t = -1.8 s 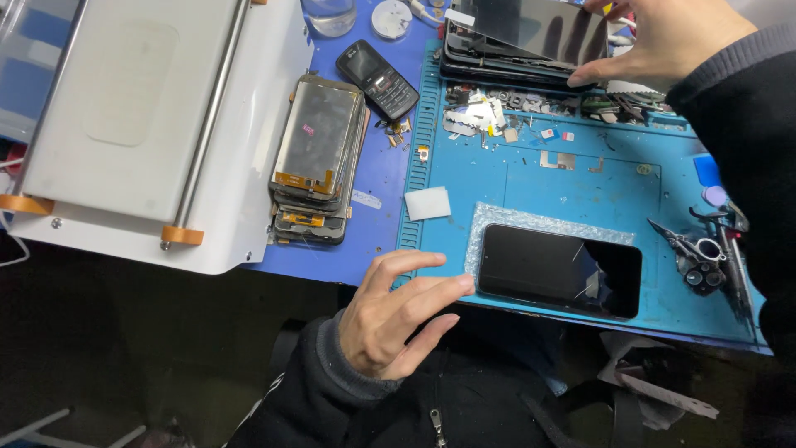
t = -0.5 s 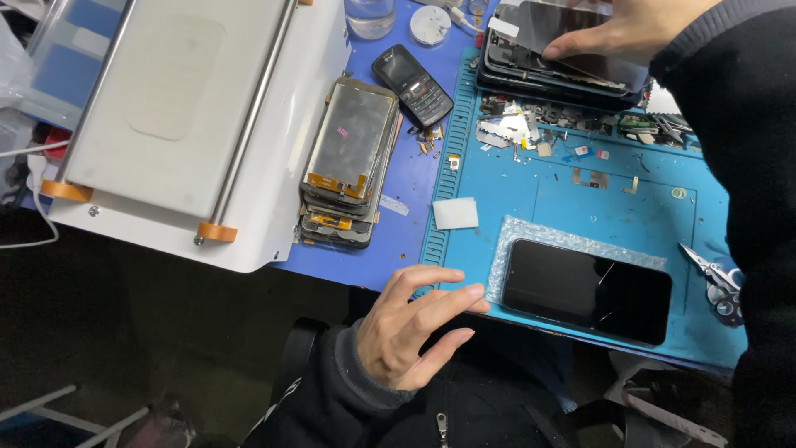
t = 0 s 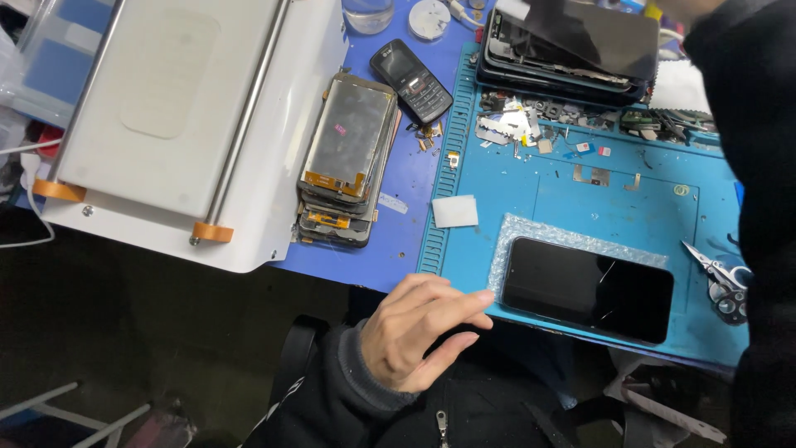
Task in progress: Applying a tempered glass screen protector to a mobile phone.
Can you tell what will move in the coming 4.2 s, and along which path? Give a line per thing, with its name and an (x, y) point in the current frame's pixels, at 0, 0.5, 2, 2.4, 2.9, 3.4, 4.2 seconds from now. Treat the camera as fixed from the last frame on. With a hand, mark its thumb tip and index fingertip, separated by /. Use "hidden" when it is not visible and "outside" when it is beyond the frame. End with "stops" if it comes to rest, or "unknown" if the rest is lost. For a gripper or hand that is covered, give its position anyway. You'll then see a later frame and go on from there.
clear tempered glass screen protector: (582, 30) hidden hidden (653, 445) (648, 409) (647, 402) (574, 403)
clear backing film with white tab: (582, 30) hidden hidden (653, 445) (648, 409) (647, 402) (521, 368)
left hand: (473, 338)/(485, 296) (538, 331)/(544, 259) outside/(607, 447) (584, 422)/(572, 421) (547, 399)/(548, 401) (531, 379)/(545, 399) (570, 438)/(575, 436)

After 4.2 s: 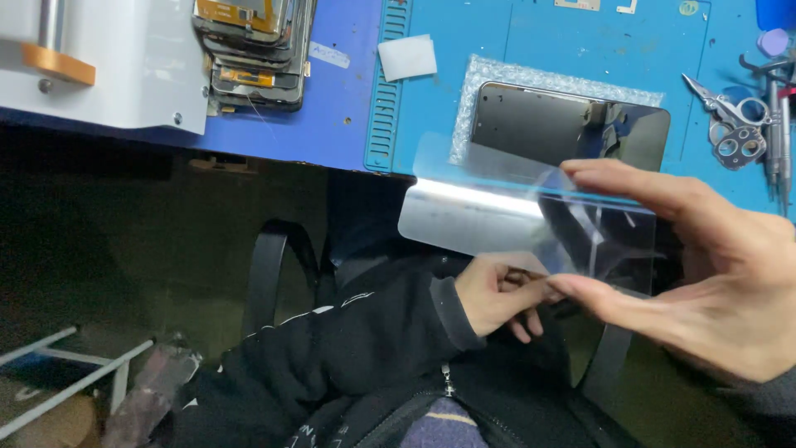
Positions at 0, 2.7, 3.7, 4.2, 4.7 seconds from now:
clear tempered glass screen protector: (535, 214) hidden hidden hidden (624, 160)
left hand: (548, 287)/(557, 288) (508, 177)/(461, 68) (546, 237)/(577, 210) (572, 269)/(564, 170) (474, 249)/(494, 231)

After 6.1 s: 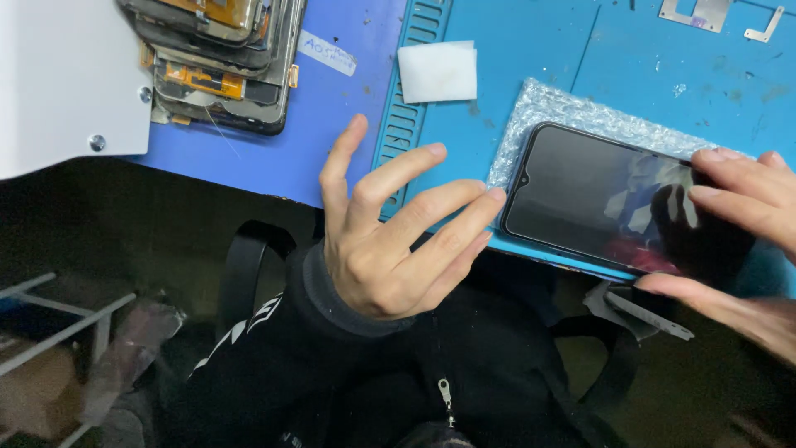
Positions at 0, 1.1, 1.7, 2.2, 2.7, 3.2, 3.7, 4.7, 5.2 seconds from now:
left hand: (474, 228)/(496, 196) (476, 215)/(498, 198) (521, 248)/(521, 184) (516, 240)/(520, 185) (531, 257)/(521, 192) (533, 256)/(512, 180) (532, 262)/(512, 185) (512, 265)/(507, 188) (494, 201)/(513, 186)
right hand: (662, 285)/(697, 188) (662, 295)/(695, 192) (658, 291)/(692, 192) (660, 289)/(698, 191) (666, 285)/(741, 161) (692, 285)/outside (714, 297)/outside (735, 303)/outside (599, 305)/(631, 229)

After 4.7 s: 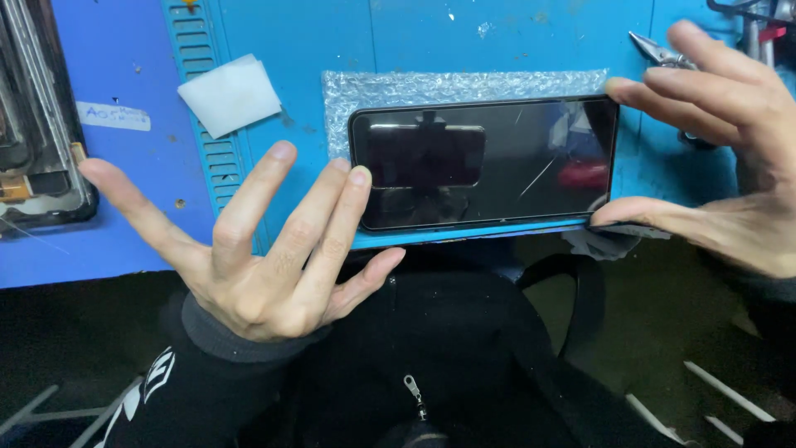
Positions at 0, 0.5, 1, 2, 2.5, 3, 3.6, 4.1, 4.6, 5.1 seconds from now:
clear tempered glass screen protector: (483, 163) (469, 182) stops
left hand: (373, 272)/(348, 189) (323, 215)/(338, 192) (319, 221)/(336, 196) (324, 210)/(342, 195) (320, 209)/(343, 197) (318, 213)/(343, 197) (318, 215)/(343, 195) (323, 215)/(344, 198) (318, 218)/(343, 195) (315, 220)/(343, 199)
right hand: (620, 227)/(649, 80) (478, 280)/(471, 199) (381, 275)/(356, 193) (642, 239)/(603, 191) (642, 244)/(602, 188) (647, 242)/(601, 183) (642, 234)/(593, 179) (596, 228)/(533, 184) (556, 243)/(491, 207) (614, 223)/(550, 186)

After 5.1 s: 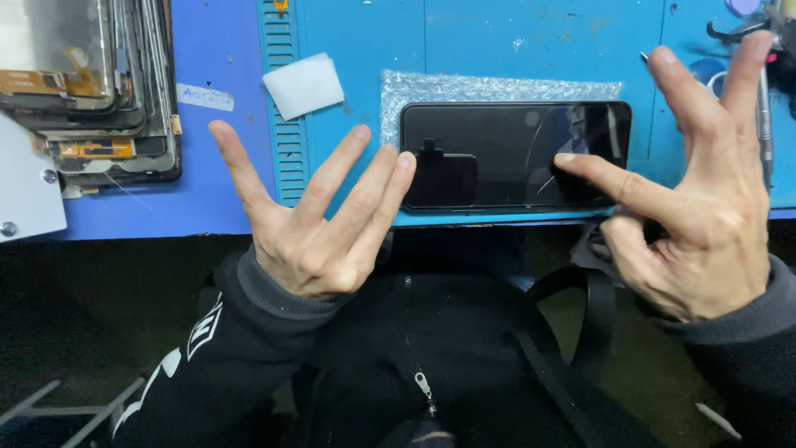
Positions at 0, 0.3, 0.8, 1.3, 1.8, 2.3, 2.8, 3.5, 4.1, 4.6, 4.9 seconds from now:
left hand: (374, 186)/(401, 167) (372, 185)/(399, 167) (375, 186)/(400, 167) (372, 187)/(397, 166) (372, 183)/(397, 167) (368, 192)/(395, 170) (370, 195)/(395, 173) (381, 193)/(400, 171) (498, 214)/(493, 85) (493, 216)/(497, 94) (497, 215)/(494, 95)
right hand: (644, 203)/(584, 167) (685, 176)/(645, 128) (639, 194)/(594, 154) (593, 231)/(550, 191) (583, 245)/(528, 212) (673, 200)/(616, 159) (618, 155)/(562, 116) (622, 144)/(616, 87) (662, 148)/(684, 104) (642, 178)/(713, 65) (531, 196)/(618, 62)

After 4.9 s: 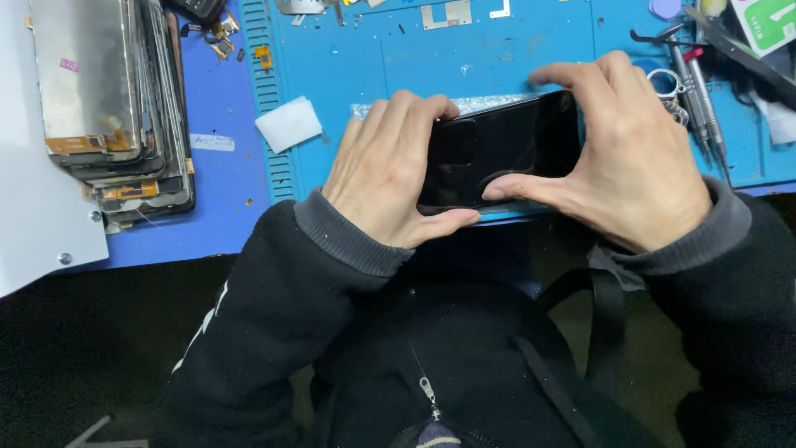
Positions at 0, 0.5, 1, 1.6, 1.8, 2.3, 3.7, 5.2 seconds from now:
clear tempered glass screen protector: (479, 153) (478, 156) (477, 158) (513, 131) (490, 258) (475, 393) stops
black smartphone: (479, 153) (478, 156) (477, 158) (513, 131) (490, 258) (475, 393) stops
left hand: (469, 215)/(447, 113) (465, 216)/(439, 114) (466, 219)/(440, 115) (526, 275)/(408, 85) (455, 352)/(401, 177) (466, 426)/(438, 303) (455, 303)/(443, 305) (431, 317)/(423, 313)
right hand: (497, 195)/(545, 74) (542, 123)/(544, 98) (568, 137)/(580, 62) (537, 158)/(575, 17) (525, 224)/(506, 134) (488, 404)/(465, 292) (486, 310)/(488, 291) (483, 313)/(497, 298)

